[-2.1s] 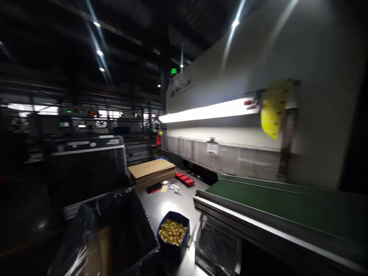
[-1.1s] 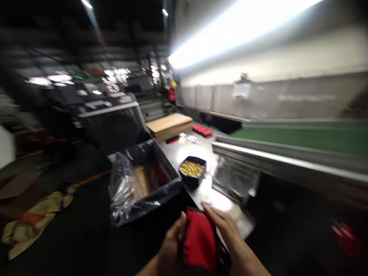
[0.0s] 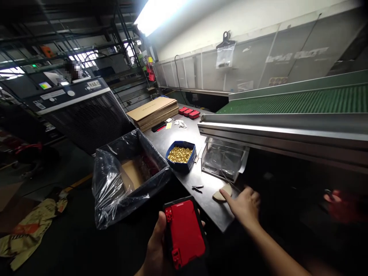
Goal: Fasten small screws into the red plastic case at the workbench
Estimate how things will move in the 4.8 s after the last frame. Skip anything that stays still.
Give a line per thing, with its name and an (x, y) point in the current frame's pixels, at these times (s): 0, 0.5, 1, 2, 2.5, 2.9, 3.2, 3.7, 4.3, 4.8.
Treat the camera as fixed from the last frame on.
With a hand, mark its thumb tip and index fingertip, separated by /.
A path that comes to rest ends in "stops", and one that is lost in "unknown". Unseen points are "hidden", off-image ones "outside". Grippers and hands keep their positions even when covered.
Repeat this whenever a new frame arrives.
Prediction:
red and black plastic case: (185, 232) (179, 224) (183, 219) (188, 228) (183, 231) (188, 226) (191, 230) (191, 240) (194, 228) (195, 232)
beige half-round pad: (223, 192) (239, 210) (214, 242) (233, 193) (223, 195) stops
left hand: (163, 209)/(194, 211) (158, 206)/(188, 206) (167, 202)/(179, 191) (167, 201)/(185, 197) (160, 203)/(186, 199) (199, 269)/(174, 194) (199, 275)/(180, 196) (199, 275)/(177, 203) (168, 242)/(180, 191) (173, 195)/(183, 205)
right hand: (222, 189)/(244, 186) (239, 201)/(243, 216) (196, 242)/(192, 231) (218, 193)/(222, 194) (218, 192)/(228, 190) (209, 233)/(197, 206) (208, 251)/(200, 214) (213, 227)/(202, 223) (194, 261)/(205, 198) (197, 256)/(214, 199)

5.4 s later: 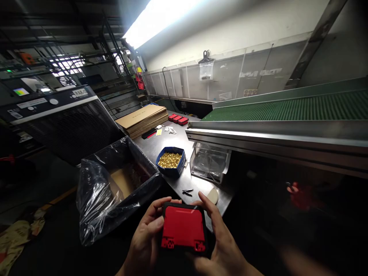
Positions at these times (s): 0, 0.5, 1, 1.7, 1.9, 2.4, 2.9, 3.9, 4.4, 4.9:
red and black plastic case: (184, 228) (177, 239) (157, 234) (157, 239) (160, 240) (172, 242) (172, 245) (179, 260) (175, 253) (177, 254)
small metal clippers: (187, 192) (187, 192) (188, 194) (167, 209) (158, 231) (165, 231) (165, 234) (171, 233) (169, 231) (173, 226)
left hand: (163, 216)/(169, 201) (153, 205)/(176, 200) (139, 207)/(155, 201) (131, 210)/(152, 206) (137, 209)/(160, 206) (151, 205)/(174, 206) (149, 207)/(173, 207) (163, 210)/(183, 219) (157, 206)/(178, 213) (158, 207)/(180, 213)
right hand: (191, 250)/(202, 196) (196, 222)/(171, 238) (191, 193)/(190, 187) (168, 210)/(170, 212) (161, 237)/(159, 245) (167, 235)/(167, 248) (168, 234)/(168, 248) (178, 235)/(175, 243) (176, 239)/(170, 244) (177, 234)/(173, 239)

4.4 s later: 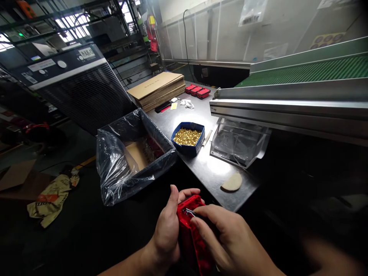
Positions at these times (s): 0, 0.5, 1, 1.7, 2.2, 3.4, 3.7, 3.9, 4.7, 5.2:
red and black plastic case: (194, 233) (196, 233) (195, 237) (197, 223) (214, 228) (207, 206) (215, 209) (212, 221) (221, 232) (214, 221)
small metal clippers: (189, 212) (194, 209) (188, 213) (215, 222) (221, 188) (230, 181) (238, 177) (231, 182) (231, 180) (239, 173)
left hand: (174, 184)/(197, 193) (175, 184)/(199, 193) (176, 185)/(200, 196) (174, 181)/(199, 195) (236, 272)/(219, 204) (203, 232)/(190, 202) (187, 211)/(195, 204) (190, 199)/(202, 202) (217, 227)/(212, 206) (224, 247)/(203, 190)
right hand: (197, 221)/(190, 224) (199, 217)/(193, 221) (200, 220)/(191, 209) (228, 232)/(212, 219) (229, 181)/(220, 198) (235, 177)/(222, 188) (249, 174)/(228, 187) (239, 180)/(224, 197) (237, 173)/(222, 190) (244, 177)/(226, 179)

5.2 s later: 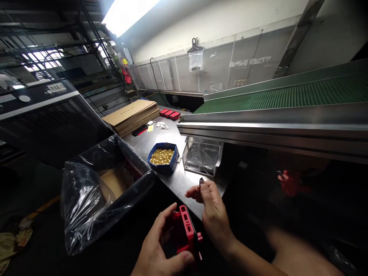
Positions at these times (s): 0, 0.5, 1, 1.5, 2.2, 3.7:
red and black plastic case: (185, 233) (176, 236) (171, 233) (180, 237) (171, 222) (155, 229)
small metal clippers: (202, 183) (189, 181) (185, 181) stops
left hand: (190, 255)/(177, 206) (180, 253)/(170, 208) (178, 257)/(166, 210) (169, 239)/(175, 208) (148, 228)/(154, 198) (123, 205)/(155, 198)
right hand: (205, 186)/(194, 191) (187, 183)/(188, 181) (174, 252)/(166, 212) (183, 202)/(176, 215) (176, 243)/(187, 182) (180, 203)/(166, 231)

